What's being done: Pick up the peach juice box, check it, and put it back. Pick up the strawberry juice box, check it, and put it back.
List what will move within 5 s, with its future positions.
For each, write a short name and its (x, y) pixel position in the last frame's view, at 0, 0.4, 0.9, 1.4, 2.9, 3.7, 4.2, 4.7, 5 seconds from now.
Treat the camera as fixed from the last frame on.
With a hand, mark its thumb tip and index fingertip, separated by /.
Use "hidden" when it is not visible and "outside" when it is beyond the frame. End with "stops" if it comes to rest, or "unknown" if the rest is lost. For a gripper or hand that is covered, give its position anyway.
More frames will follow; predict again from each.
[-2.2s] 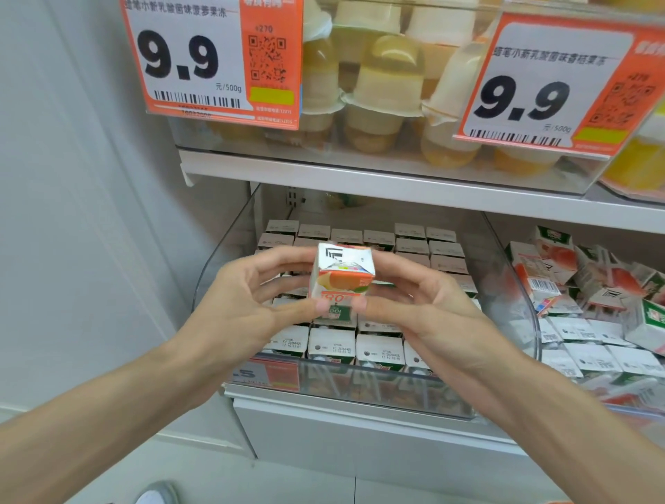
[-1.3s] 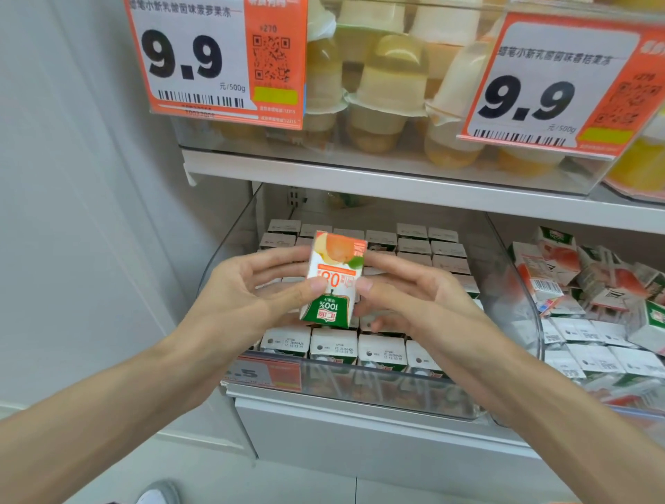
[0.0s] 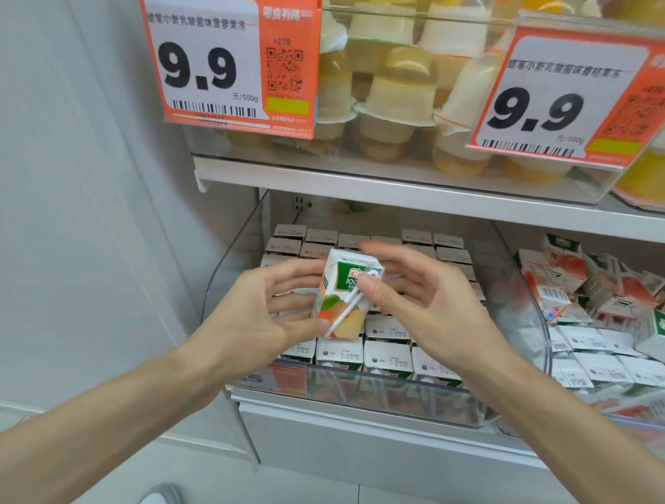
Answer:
peach juice box: (346, 294) (327, 249) (309, 271) hidden hidden hidden hidden hidden hidden
red-fruit juice box: (276, 261) (276, 261) (276, 261) (276, 261) (352, 287) (350, 280) (339, 290) (346, 284) (341, 290)
left hand: (332, 331)/(337, 269) (288, 303)/(297, 268) (270, 316)/(277, 283) (272, 315)/(270, 283) (331, 293)/(341, 259) (329, 292)/(348, 276) (326, 299)/(328, 279) (324, 299)/(331, 277) (334, 307)/(345, 274)
right hand: (362, 282)/(359, 243) (338, 244)/(345, 218) (313, 276)/(308, 261) (276, 268)/(286, 254) (379, 279)/(376, 275) (359, 287)/(357, 280) (342, 311)/(343, 278) (357, 296)/(354, 263) (348, 293)/(349, 277)

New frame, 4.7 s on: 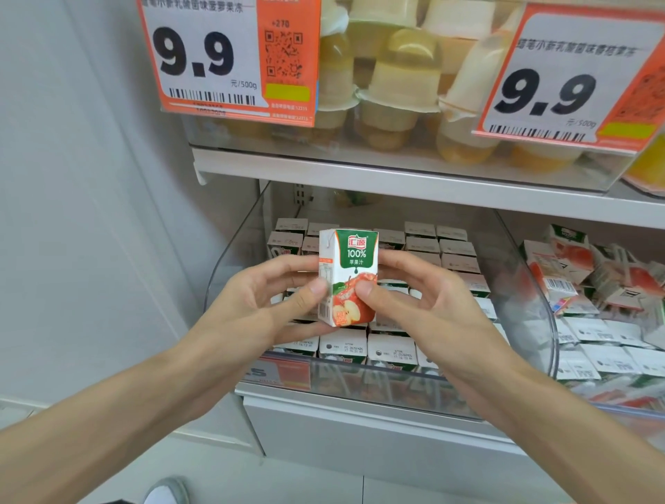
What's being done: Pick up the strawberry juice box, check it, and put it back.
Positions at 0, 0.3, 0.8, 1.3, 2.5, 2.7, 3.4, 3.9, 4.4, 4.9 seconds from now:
red-fruit juice box: (349, 277) (344, 283) (341, 282) (343, 276) (340, 276) (341, 286) (363, 282) (340, 276) (332, 284) (327, 279)
left hand: (327, 292)/(334, 270) (337, 300)/(348, 267) (328, 297)/(334, 270) (318, 280)/(332, 266) (324, 294)/(326, 257) (333, 302)/(334, 253) (338, 294)/(351, 255) (335, 296)/(336, 260) (327, 299)/(338, 269) (321, 288)/(335, 248)
right hand: (360, 289)/(357, 255) (351, 286)/(352, 270) (362, 273)/(350, 267) (366, 274)/(361, 264) (357, 279)/(360, 268) (342, 282)/(346, 272) (371, 251)/(356, 273) (344, 282)/(342, 264) (336, 315)/(350, 269) (337, 305)/(341, 252)

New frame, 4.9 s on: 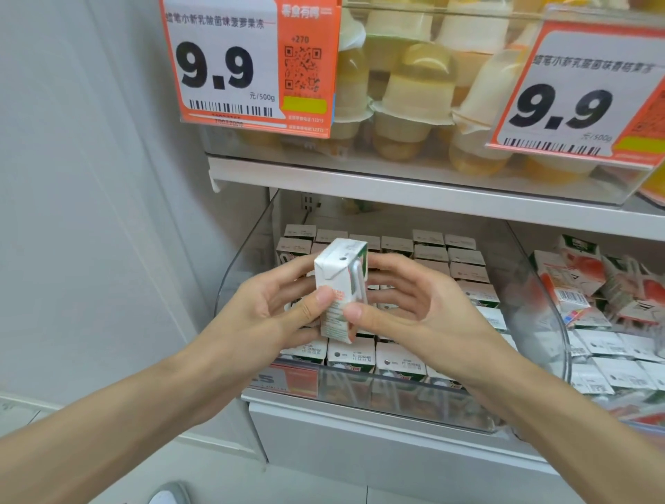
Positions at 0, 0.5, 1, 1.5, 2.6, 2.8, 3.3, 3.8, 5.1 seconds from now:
red-fruit juice box: (342, 289) (355, 282) (339, 267) (338, 272) (276, 263) (282, 267) stops
red-fruit juice box: (294, 249) (294, 249) (294, 249) (294, 249) (294, 249) (294, 249) (289, 246) (308, 260) (350, 297)
left hand: (331, 296)/(345, 256) (353, 325)/(361, 254) (307, 264)/(332, 256) (316, 275)/(329, 245) (237, 309)/(239, 259) (235, 307)/(240, 262) (234, 298)/(242, 256) (282, 289)/(273, 224) (324, 301)/(343, 276)
right hand: (348, 314)/(351, 260) (351, 313)/(362, 255) (358, 292)/(363, 250) (356, 303)/(358, 266) (296, 269)/(289, 265) (302, 256)/(296, 243) (292, 254)/(298, 239) (317, 257)/(325, 231) (377, 289)/(377, 304)

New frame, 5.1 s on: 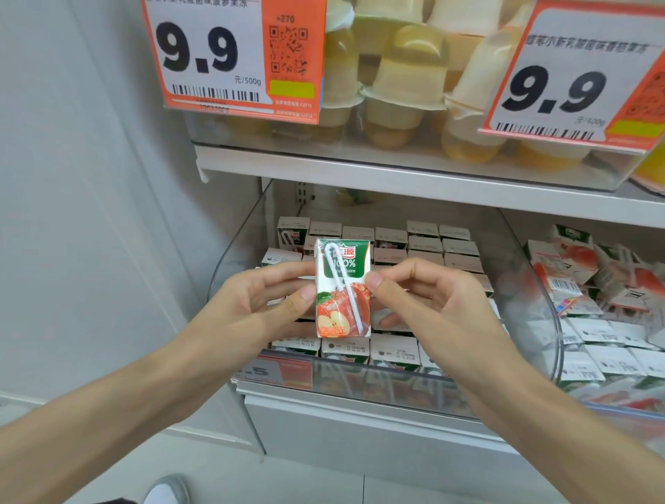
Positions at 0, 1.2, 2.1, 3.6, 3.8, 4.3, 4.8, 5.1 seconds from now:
red-fruit juice box: (343, 288) (333, 293) (329, 286) (335, 284) (338, 291) (333, 292) (341, 282) (347, 297)
left hand: (316, 292)/(336, 267) (318, 288)/(328, 261) (312, 286)/(330, 258) (314, 293)/(322, 256) (321, 300)/(330, 260) (329, 298)/(353, 279) (333, 294)/(352, 275) (324, 281)/(341, 240)
right hand: (370, 280)/(370, 295) (339, 315)/(346, 268) (344, 298)/(344, 279) (359, 283)/(355, 277) (351, 300)/(349, 282) (340, 301)/(339, 277) (349, 278)/(351, 272) (360, 255)/(355, 258)

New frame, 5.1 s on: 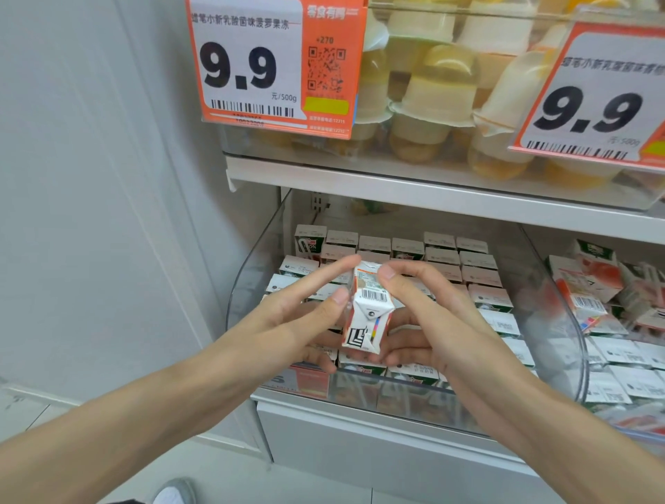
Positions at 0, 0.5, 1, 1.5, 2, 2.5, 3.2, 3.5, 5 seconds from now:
red-fruit juice box: (369, 309) (362, 302) (353, 294) (359, 288) (353, 297) (359, 291) (355, 309) (360, 297) (324, 246)
left hand: (347, 292)/(363, 251) (352, 309)/(341, 229) (340, 312)/(342, 275) (339, 300)/(339, 253) (340, 305)/(339, 278) (342, 322)/(330, 289) (352, 319)/(352, 276) (355, 337)/(352, 266) (269, 305)/(274, 280)
right hand: (384, 268)/(376, 269) (361, 290)/(359, 273) (370, 303)/(359, 281) (381, 282)/(368, 287) (361, 315)/(353, 276) (364, 319)/(352, 263) (364, 301)/(359, 288) (356, 340)/(357, 276) (327, 248)/(341, 215)

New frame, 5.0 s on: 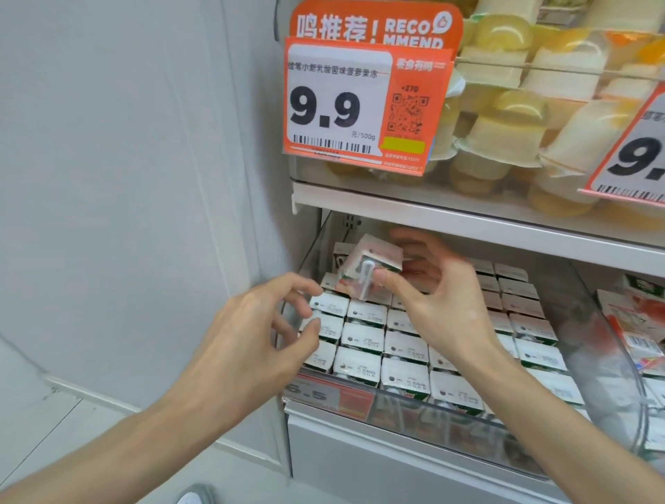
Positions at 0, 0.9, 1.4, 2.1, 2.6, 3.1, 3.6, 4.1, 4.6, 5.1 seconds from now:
red-fruit juice box: (369, 267) (343, 267) stops
red-fruit juice box: (377, 272) (377, 272) (376, 270) (419, 326) (424, 312) (412, 319) (418, 319) (403, 319) (417, 326) (415, 321)
left hand: (318, 323)/(325, 299) (310, 336)/(310, 290) (309, 339)/(312, 301) (398, 328)/(411, 295) (394, 307)/(414, 287) (399, 321)/(413, 303) (396, 309)/(408, 292) (394, 316)/(390, 286) (407, 337)/(413, 297) (409, 339)/(413, 296)
right hand: (373, 270)/(388, 238) (362, 272)/(353, 258) (376, 273)/(384, 262) (443, 306)/(429, 284) (444, 313)/(441, 308) (419, 344)/(418, 307) (420, 333)/(414, 306) (410, 336)/(399, 308) (409, 339)/(400, 306) (416, 332)/(410, 297)

